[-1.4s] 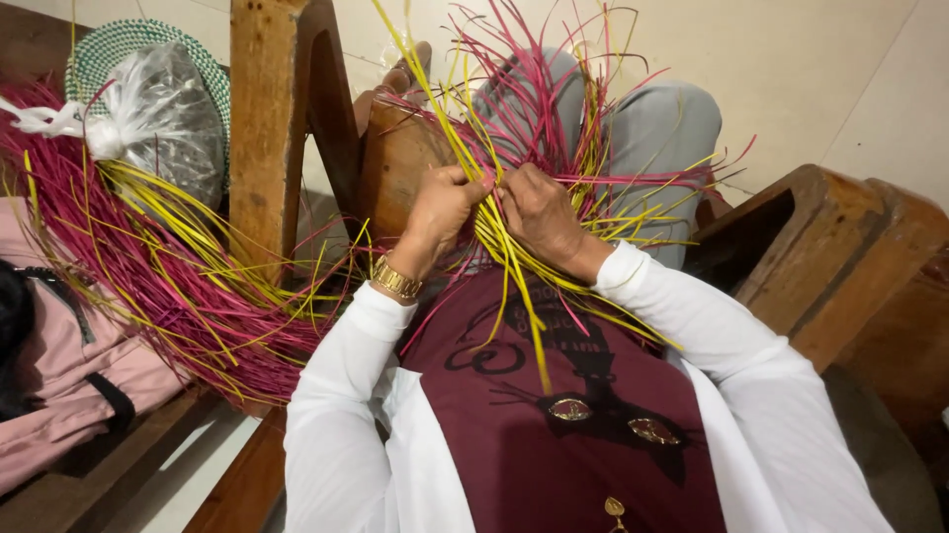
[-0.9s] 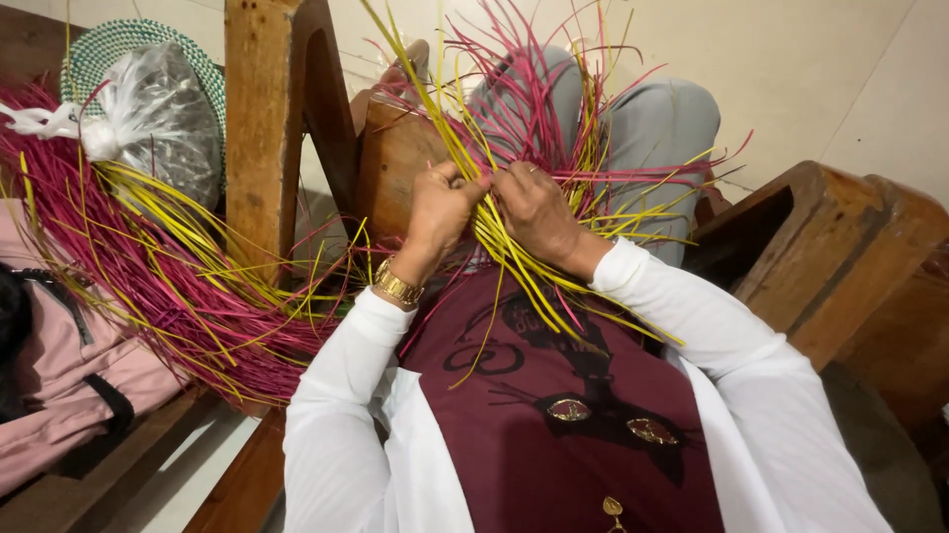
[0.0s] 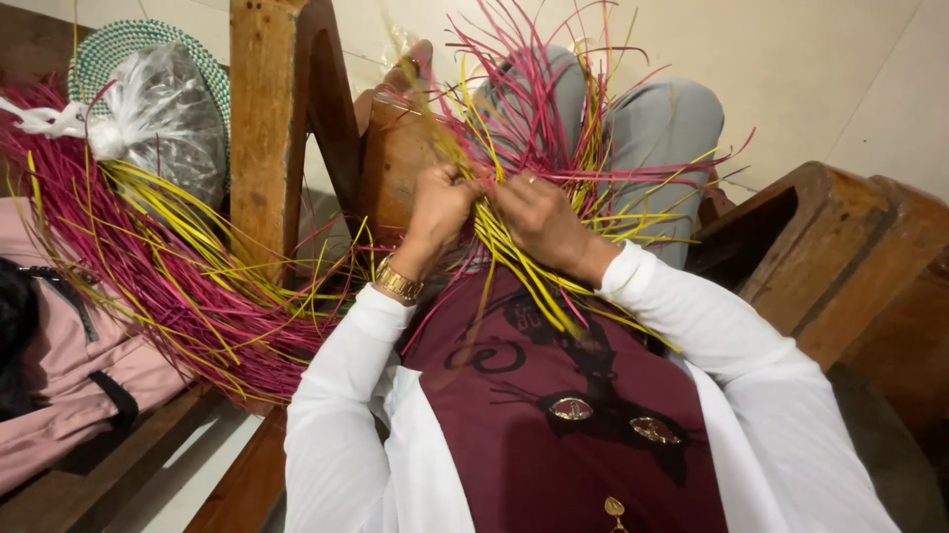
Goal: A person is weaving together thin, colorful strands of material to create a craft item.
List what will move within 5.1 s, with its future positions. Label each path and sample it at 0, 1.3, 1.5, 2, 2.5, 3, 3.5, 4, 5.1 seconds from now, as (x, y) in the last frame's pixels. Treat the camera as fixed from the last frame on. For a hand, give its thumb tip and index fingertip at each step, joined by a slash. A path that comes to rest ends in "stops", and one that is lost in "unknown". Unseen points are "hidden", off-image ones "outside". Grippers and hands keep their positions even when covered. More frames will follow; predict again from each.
left hand: (483, 180)/(483, 171) (490, 177)/(497, 181) (492, 179)/(496, 182) (489, 186)/(491, 188) (494, 184)/(495, 187) (498, 183)/(499, 185) (478, 192)/(480, 197) (469, 203)/(477, 201) (476, 183)/(487, 186)
right hand: (496, 199)/(487, 191) (508, 164)/(502, 158) (500, 196)/(495, 187) (515, 183)/(506, 176) (517, 182)/(506, 176) (509, 185)/(499, 178) (500, 198)/(497, 177) (473, 204)/(460, 189) (480, 206)/(476, 207)

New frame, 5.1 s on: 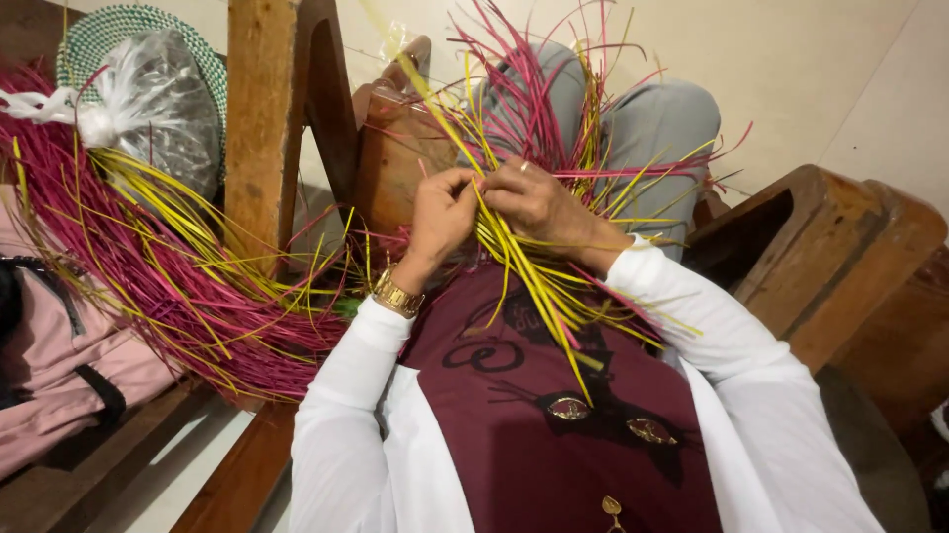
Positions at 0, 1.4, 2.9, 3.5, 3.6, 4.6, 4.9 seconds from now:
pink and yellow woven piece: (513, 216) (520, 217) (521, 200) (519, 193) (521, 190) (530, 204) (516, 205)
left hand: (477, 180)/(488, 182) (491, 191)/(500, 181) (501, 150)/(494, 145) (458, 101)/(442, 102) (465, 106)/(449, 101) (499, 219)/(516, 223) (490, 216)/(481, 187)
right hand: (482, 202)/(478, 203) (499, 180)/(496, 184) (479, 241)/(506, 222) (478, 252)/(505, 232) (480, 253)/(502, 232) (497, 266)/(504, 227) (495, 269)/(501, 244)

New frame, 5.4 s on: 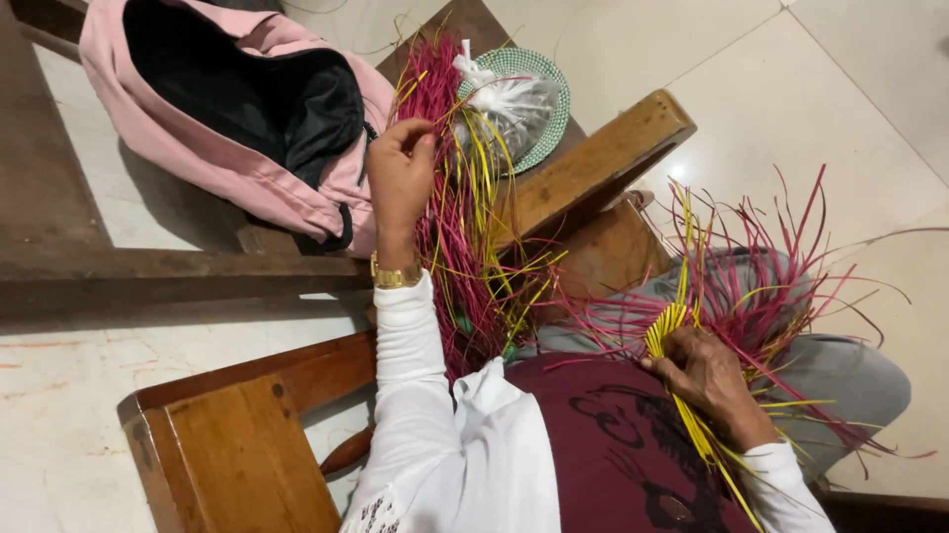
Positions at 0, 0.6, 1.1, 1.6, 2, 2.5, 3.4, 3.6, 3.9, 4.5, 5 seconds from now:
pink and yellow woven piece: (694, 326) (696, 325) (695, 324) (697, 328) (701, 332) (702, 335) (737, 356) stops
single yellow strand: hidden (482, 174) (480, 174) (506, 164) (588, 232) (691, 300) (725, 324) (742, 320) (759, 311) (872, 296) (881, 310)
left hand: (434, 141)/(441, 128) (488, 177)/(486, 176) (478, 174)/(480, 172) (506, 168)/(503, 159) (580, 206)/(592, 218) (699, 303)/(710, 301) (722, 329)/(721, 331) (740, 333)/(740, 331) (756, 315)/(759, 317) (801, 291)/(802, 292) (698, 264)/(694, 273)
right hand: (643, 365)/(664, 356) (644, 364)/(667, 354) (644, 364)/(665, 353) (647, 361)/(668, 352) (648, 361)/(676, 357) (652, 361)/(678, 356) (735, 332)/(733, 319) (755, 325)/(752, 321) (758, 317)/(762, 308) (942, 325)/(944, 333) outside

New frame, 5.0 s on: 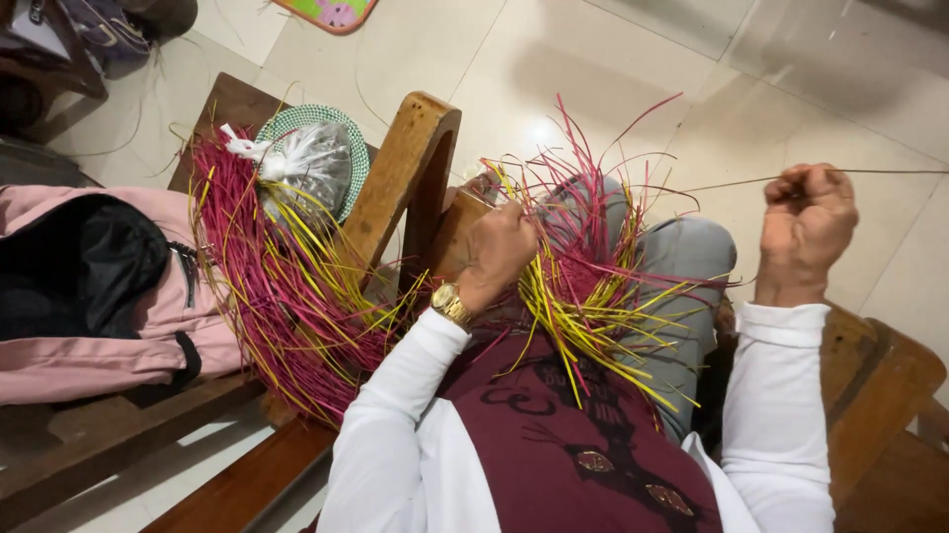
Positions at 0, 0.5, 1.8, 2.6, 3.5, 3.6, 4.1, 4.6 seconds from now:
single yellow strand: (660, 192) (547, 232) (566, 251) (619, 218) (575, 261) (572, 262) (610, 250) (649, 199)
left hand: (518, 226)/(520, 234) (549, 242)/(551, 242) (560, 270)/(564, 261) (417, 300)/(429, 306) (576, 270)/(582, 275) (575, 273)/(581, 279) (567, 295)/(584, 294) (359, 251)/(364, 254)
right hand: (805, 172)/(819, 174) (685, 200)/(677, 201) (578, 260)/(573, 251) (847, 182)/(827, 184) (585, 269)/(574, 257) (587, 274)/(577, 261) (697, 206)/(688, 195) (939, 200)/(922, 186)

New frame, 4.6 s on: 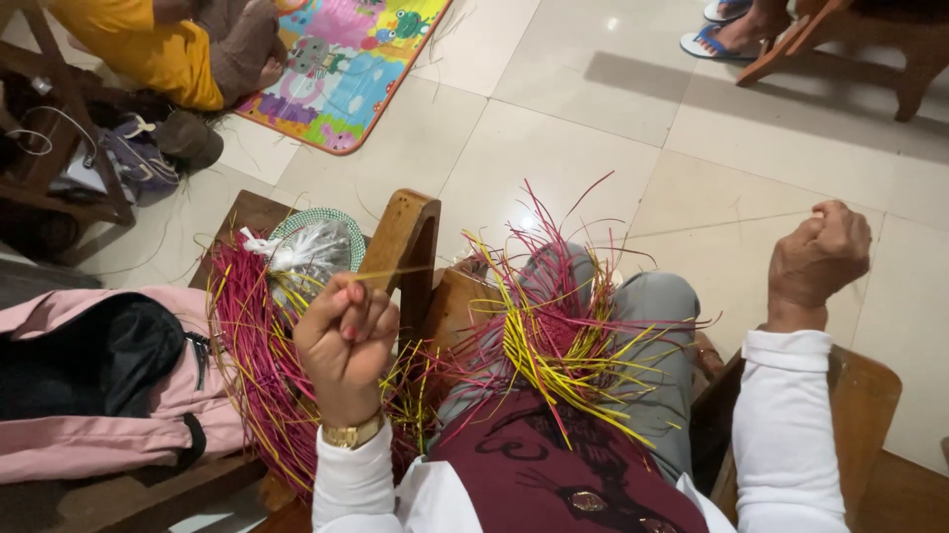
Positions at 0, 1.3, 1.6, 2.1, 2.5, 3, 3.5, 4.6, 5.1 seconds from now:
single yellow strand: (586, 244) (587, 291) (649, 302) (612, 342) (592, 289) (593, 234) (496, 280) (509, 286) hidden
left hand: (349, 296)/(353, 298) (573, 324)/(584, 319) (554, 366)/(572, 360) (565, 271)/(576, 264) (590, 275)/(589, 282) (477, 249)/(495, 253) (476, 269)/(489, 266) (525, 310)/(522, 311) (532, 309)/(529, 310)
right hand: (830, 228)/(815, 219) (603, 256)/(601, 261) (742, 225)/(744, 225) (596, 271)/(596, 259) (589, 277)/(587, 275) (748, 226)/(743, 229) (550, 315)/(550, 307) (537, 337)/(521, 327) (529, 337)/(533, 340)

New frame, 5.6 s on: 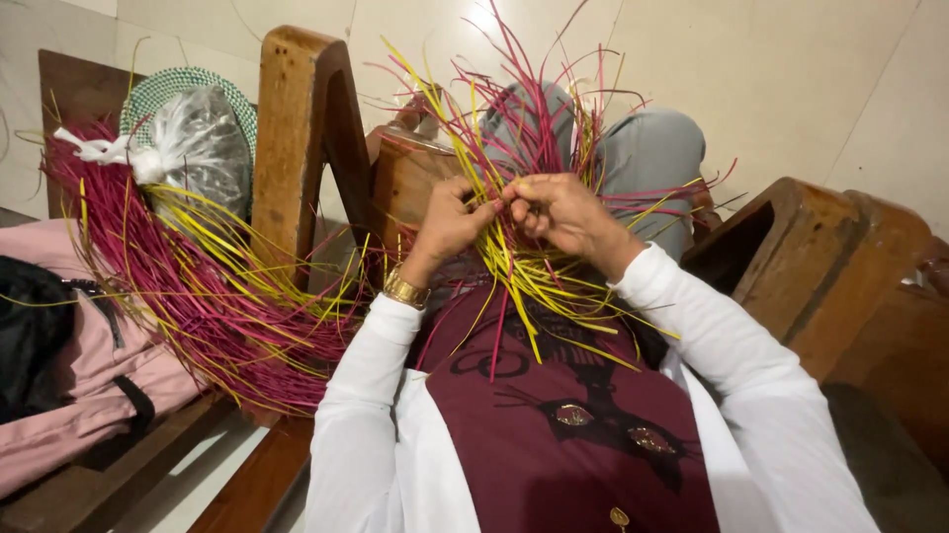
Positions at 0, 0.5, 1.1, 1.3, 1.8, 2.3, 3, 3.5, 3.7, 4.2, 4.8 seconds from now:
left hand: (502, 202)/(494, 195) (499, 198)/(498, 201) (489, 201)/(488, 202) (491, 198)/(492, 196) (492, 197)/(491, 195) (490, 198)/(488, 194) (482, 202)/(481, 189) (465, 179)/(484, 192) (473, 189)/(483, 193) (483, 196)/(479, 185) (465, 138)/(478, 128)
right hand: (517, 186)/(508, 191) (520, 177)/(512, 162) (495, 188)/(499, 189) (527, 175)/(529, 190) (515, 190)/(505, 189) (495, 215)/(485, 192) (492, 224)/(481, 194) (489, 221)/(484, 191) (488, 219)/(484, 192) (491, 197)/(489, 190) (531, 175)/(547, 142)

